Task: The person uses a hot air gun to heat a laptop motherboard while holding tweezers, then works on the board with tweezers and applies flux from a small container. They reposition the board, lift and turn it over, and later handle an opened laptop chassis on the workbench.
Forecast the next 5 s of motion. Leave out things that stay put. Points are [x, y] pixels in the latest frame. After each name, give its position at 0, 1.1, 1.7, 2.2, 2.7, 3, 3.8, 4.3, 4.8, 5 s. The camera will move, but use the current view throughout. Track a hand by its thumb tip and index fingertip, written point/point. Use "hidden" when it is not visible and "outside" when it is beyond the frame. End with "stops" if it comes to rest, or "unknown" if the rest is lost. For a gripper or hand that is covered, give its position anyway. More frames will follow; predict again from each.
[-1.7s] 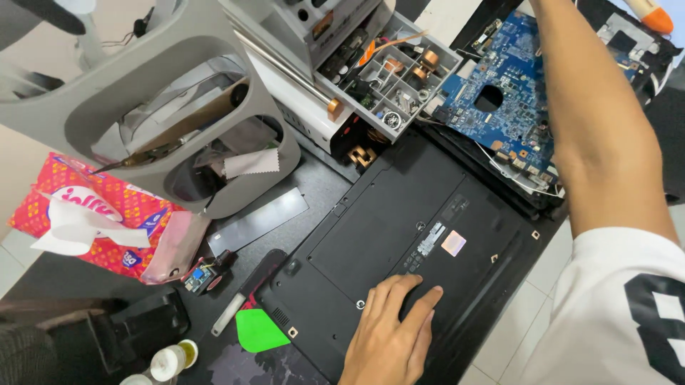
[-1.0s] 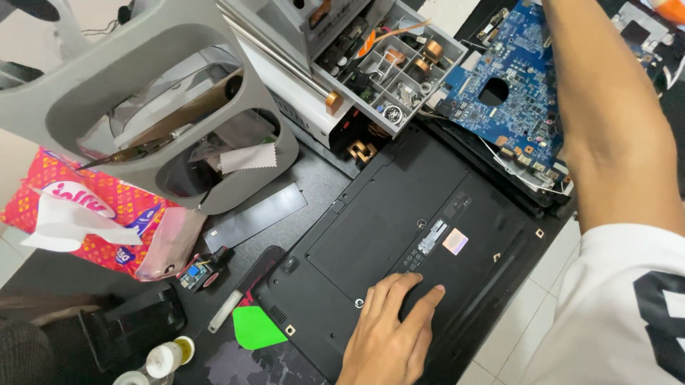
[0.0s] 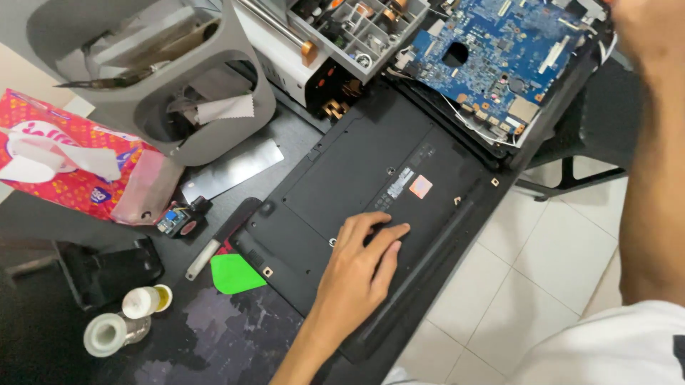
black laptop with red trim: [361, 192] [361, 192] [361, 192] [361, 192] [361, 192] [361, 192] [348, 200] [330, 213] [289, 294] [255, 373]
black USB cable: hidden [560, 93] [601, 157] [419, 251] [489, 359] outside [428, 297] [423, 291] [393, 376] outside
left hand: [396, 248]/[403, 228] [559, 95]/[550, 92] [566, 184]/[568, 175] [140, 361]/[147, 376] outside outside [244, 356]/[262, 298] [242, 368]/[246, 319] outside outside

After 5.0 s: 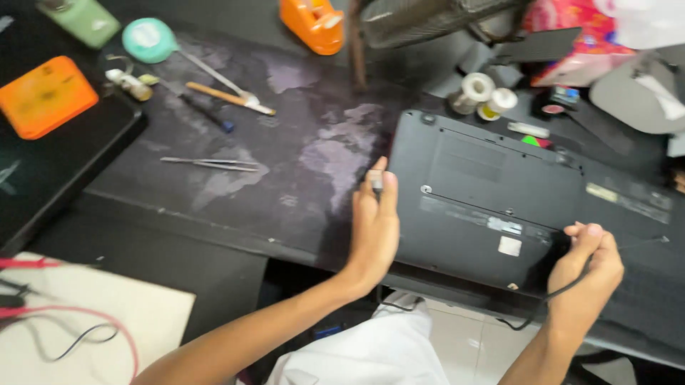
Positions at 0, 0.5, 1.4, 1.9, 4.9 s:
black laptop with red trim: [484, 205] [343, 196] [326, 200] stops
black USB cable: [519, 326] [278, 321] [133, 366] outside outside
left hand: [389, 177]/[383, 162] [232, 177]/[234, 173] [120, 166]/[176, 132] outside/[30, 95] [7, 199]/[9, 158]
right hand: [595, 229]/[569, 237] [441, 194]/[431, 200] [260, 206]/[264, 189] [62, 127]/[50, 138] outside

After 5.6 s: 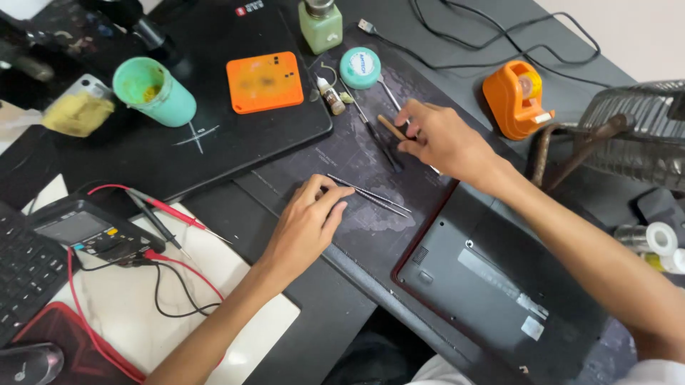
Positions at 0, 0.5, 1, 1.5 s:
small wooden-handled brush: [405, 139] [404, 144] [404, 148] [386, 140]
small yellowish scrap: [346, 97] [347, 113] [406, 94] [417, 105]
left hand: [343, 207]/[350, 191] [348, 234]/[354, 210] [346, 234]/[351, 209] [352, 240]/[360, 216]
right hand: [401, 148]/[404, 121] [355, 125]/[350, 109] [415, 104]/[416, 84] [387, 167]/[397, 134]

